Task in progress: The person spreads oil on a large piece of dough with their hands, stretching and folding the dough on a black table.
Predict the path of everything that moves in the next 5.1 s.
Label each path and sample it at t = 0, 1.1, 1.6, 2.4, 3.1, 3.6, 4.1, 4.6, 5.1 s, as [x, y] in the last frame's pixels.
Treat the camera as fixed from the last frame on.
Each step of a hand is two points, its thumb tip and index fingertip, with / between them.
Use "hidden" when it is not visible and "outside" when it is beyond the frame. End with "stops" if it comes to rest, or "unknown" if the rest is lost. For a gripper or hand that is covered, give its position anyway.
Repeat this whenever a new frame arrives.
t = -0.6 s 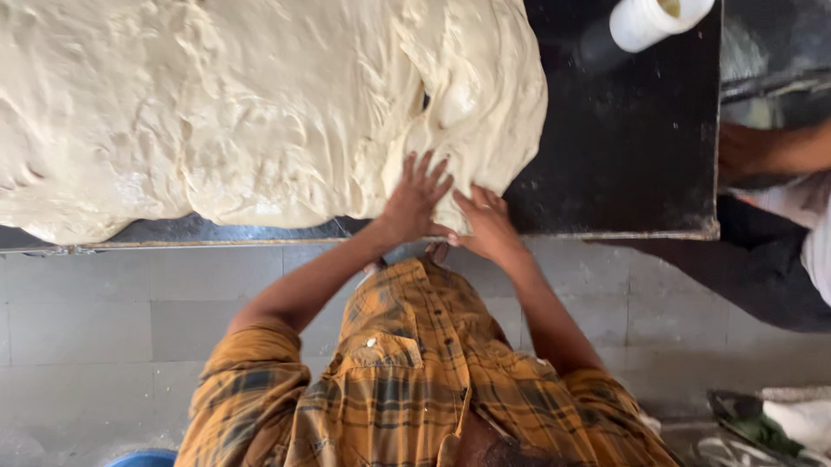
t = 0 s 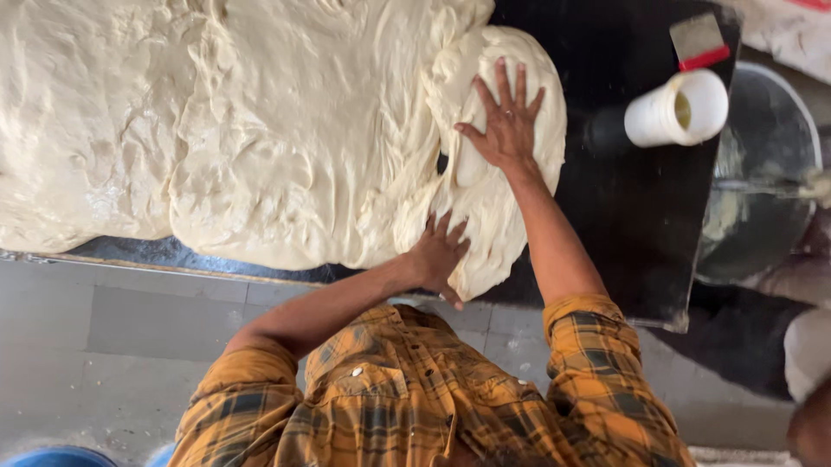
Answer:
large mass of pale dough: [273, 136] [334, 123] [156, 84] outside outside outside outside outside outside
left hand: [457, 310]/[466, 239] [156, 369]/[151, 336] outside outside outside outside outside outside outside
right hand: [455, 131]/[478, 80] [511, 162]/[569, 190] [279, 139]/[343, 130] outside outside outside outside outside outside

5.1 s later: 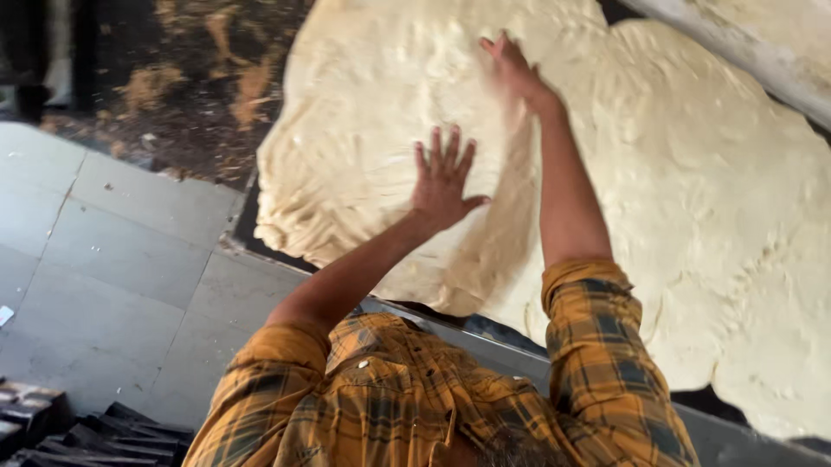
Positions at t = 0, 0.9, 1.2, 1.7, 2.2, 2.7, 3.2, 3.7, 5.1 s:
large mass of pale dough: [545, 195] [560, 211] [502, 215] [501, 187] [553, 216] [559, 224] [611, 259] [648, 304] [638, 286]
left hand: [488, 206]/[473, 147] [504, 192]/[479, 130] [504, 213]/[489, 155] [560, 346]/[579, 305] [657, 418]/[702, 391] [677, 375]/[717, 382] [683, 385]/[718, 373] [692, 397]/[704, 373] [734, 404]/[741, 382]
right hand: [486, 71]/[492, 44] [553, 234]/[587, 213] [533, 261]/[567, 247] [585, 317]/[617, 304] [658, 389]/[737, 381] [706, 406]/[723, 401] [721, 403]/[731, 392] [722, 378]/[727, 347] [711, 332]/[736, 296]

